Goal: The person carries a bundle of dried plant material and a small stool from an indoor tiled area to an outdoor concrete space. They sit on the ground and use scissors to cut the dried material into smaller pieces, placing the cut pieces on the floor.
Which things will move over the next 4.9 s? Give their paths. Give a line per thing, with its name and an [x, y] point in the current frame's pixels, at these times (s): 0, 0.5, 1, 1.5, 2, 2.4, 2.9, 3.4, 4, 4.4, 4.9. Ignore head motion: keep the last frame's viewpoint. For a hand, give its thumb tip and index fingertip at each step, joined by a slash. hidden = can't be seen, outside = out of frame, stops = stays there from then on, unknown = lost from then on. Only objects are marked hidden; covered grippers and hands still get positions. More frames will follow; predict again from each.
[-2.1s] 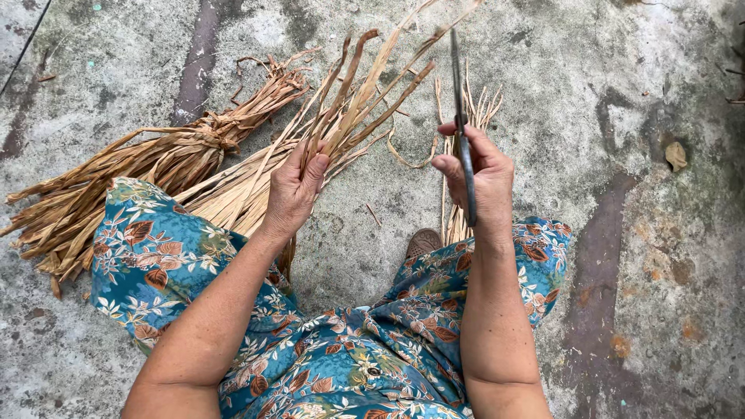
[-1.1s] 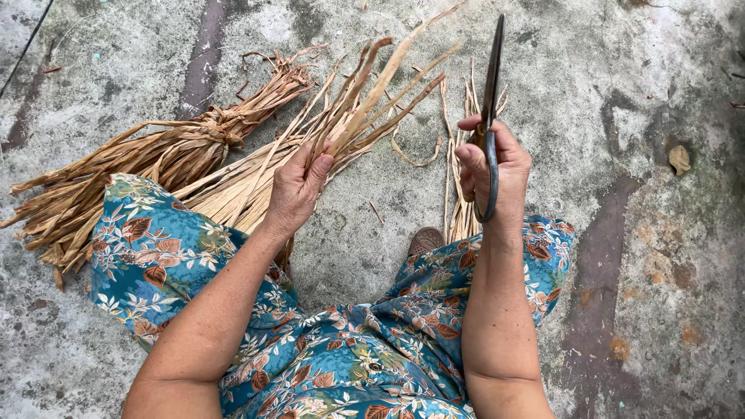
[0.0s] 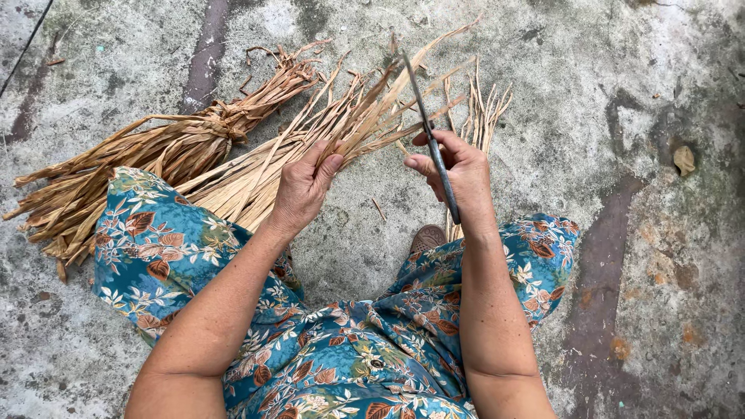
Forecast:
large metal scissors: [430, 135] [420, 144] [492, 119] [488, 111] [467, 119] [434, 137] [446, 139] [439, 142] [457, 132] [470, 122] [340, 171]
handful of dried stalks: [342, 140] [347, 148] [327, 134] [321, 145] [309, 134] [308, 134] [315, 132] [315, 136] [331, 146] [310, 122] [275, 116]
left hand: [340, 158]/[342, 146] [345, 169]/[349, 155] [321, 155]/[332, 144] [313, 163]/[329, 157] [301, 146]/[328, 155] [304, 146]/[325, 154] [310, 153]/[312, 144] [312, 157]/[309, 144] [323, 169]/[317, 152] [312, 161]/[313, 144] [326, 152]/[332, 165]
right hand: [406, 160]/[417, 141] [396, 174]/[411, 150] [466, 124]/[468, 112] [472, 118]/[467, 103] [438, 131]/[446, 115] [404, 165]/[417, 125] [417, 167]/[428, 130] [412, 172]/[424, 135] [426, 155]/[440, 125] [430, 146]/[448, 112] [321, 210]/[327, 164]

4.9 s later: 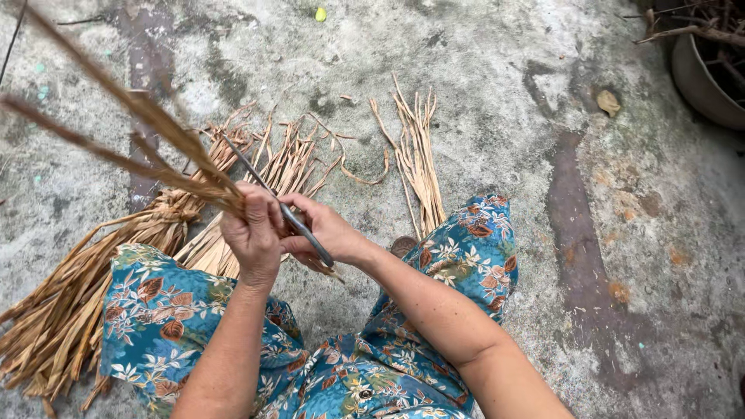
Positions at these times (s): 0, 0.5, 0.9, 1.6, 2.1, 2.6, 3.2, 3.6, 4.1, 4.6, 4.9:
large metal scissors: [283, 209] [355, 158] [384, 153] [586, 175] [576, 169] [522, 174] [467, 123] [461, 116] [448, 109] [435, 105] [432, 105]
handful of dried stalks: [204, 180] [338, 146] [315, 152] [345, 175] [422, 189] hidden hidden hidden hidden hidden hidden
handful of dried stalks: hidden hidden hidden hidden hidden hidden hidden [250, 182] [208, 146] [263, 148] [272, 150]
left hand: [256, 197]/[269, 207] [358, 234]/[343, 211] [323, 209]/[323, 215] [372, 191]/[373, 202] [456, 237]/[433, 235] [281, 223]/[275, 219] [256, 256]/[245, 252] [257, 205]/[252, 206] [255, 178]/[252, 174] [287, 176]/[284, 173] [293, 173]/[285, 180]
right hand: [276, 250]/[270, 207] [327, 180]/[334, 167] [368, 173]/[378, 149] [565, 183]/[570, 168] [563, 192]/[560, 174] [539, 159]/[525, 149] [460, 130]/[453, 113] [453, 117]/[447, 106] [439, 108]/[433, 99] [424, 104]/[420, 94] [422, 106]/[416, 95]

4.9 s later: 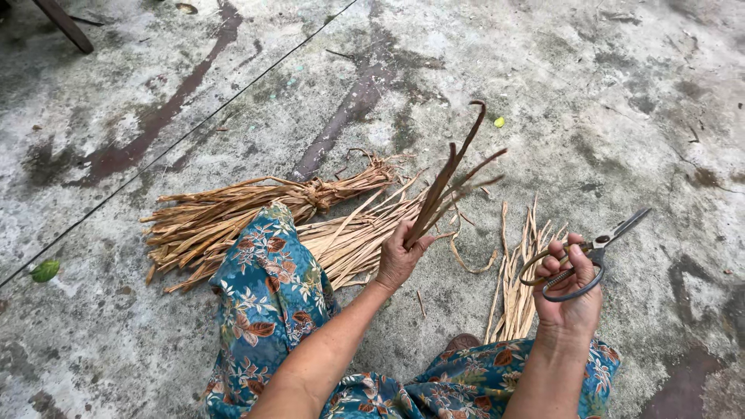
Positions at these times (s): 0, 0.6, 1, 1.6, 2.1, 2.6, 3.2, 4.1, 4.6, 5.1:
large metal scissors: [585, 254] [584, 264] [594, 263] [495, 264] [500, 266] [498, 273] [535, 268] [529, 256] [428, 262] [474, 256]
handful of dried stalks: [428, 209] [419, 211] [413, 203] [419, 209] [420, 212] [434, 238] [420, 233] [413, 238] [397, 214] [463, 239]
left hand: [433, 235]/[421, 236] [425, 229]/[424, 232] [409, 226]/[421, 233] [411, 230]/[417, 242] [414, 235]/[417, 238] [421, 257]/[421, 245] [411, 252]/[411, 243] [408, 260]/[408, 247] [409, 229]/[415, 229] [439, 290]/[435, 254]
right hand: [576, 250]/[574, 238] [571, 260]/[573, 249] [588, 260]/[582, 248] [467, 282]/[490, 251] [474, 285]/[491, 264] [472, 295]/[495, 259] [497, 283]/[517, 261] [492, 268]/[511, 250] [392, 277]/[411, 254] [440, 247]/[456, 242]

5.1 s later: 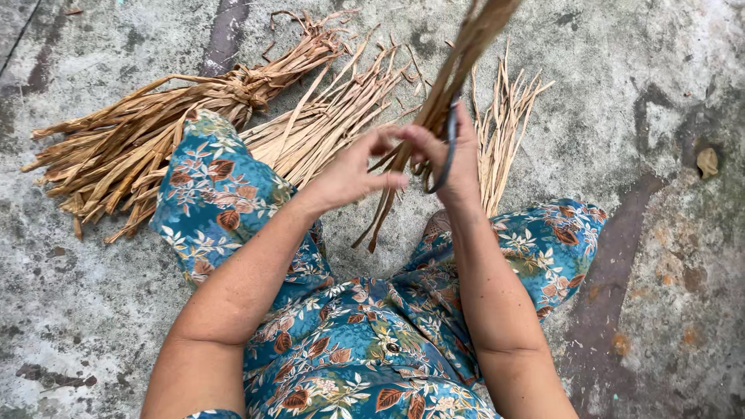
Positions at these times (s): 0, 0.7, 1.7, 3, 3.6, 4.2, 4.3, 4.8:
large metal scissors: [448, 130] [486, 110] [636, 146] [422, 141] [363, 156] [370, 144] [381, 136] [462, 116]
handful of dried stalks: [433, 111] [282, 89] [170, 78] [318, 111] [289, 46] [256, 49] [272, 27] [301, 47]
left hand: [412, 179]/[400, 135] [213, 43]/[237, 46] [128, 60]/[139, 46] [292, 64]/[300, 57] [314, 77]/[333, 82] [248, 27]/[269, 35] [296, 48]/[314, 46] [343, 60]/[350, 67]
right hand: [406, 127]/[425, 116] [449, 118]/[464, 103] [614, 110]/[634, 115] [387, 164]/[401, 139] [350, 175]/[372, 140] [366, 165]/[376, 143] [375, 156]/[387, 134] [432, 134]/[456, 101]

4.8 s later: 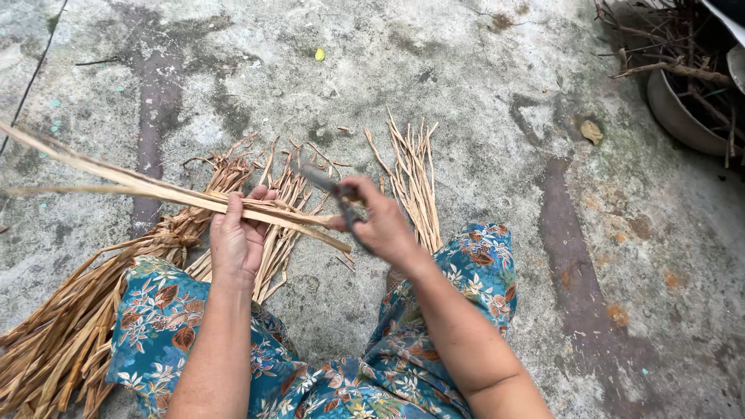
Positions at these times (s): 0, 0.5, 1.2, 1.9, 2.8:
large metal scissors: [342, 198] [522, 160] [548, 162] [482, 138] [434, 129]
handful of dried stalks: [192, 198] [301, 155] [410, 211] hidden hidden
left hand: [233, 193]/[242, 195] [323, 153]/[329, 155] [435, 264]/[429, 264] [237, 287]/[231, 286] [246, 268]/[240, 272]
right hand: [324, 222]/[333, 189] [506, 144]/[516, 132] [519, 171]/[528, 160] [455, 150]/[463, 140] [410, 142]/[415, 130]

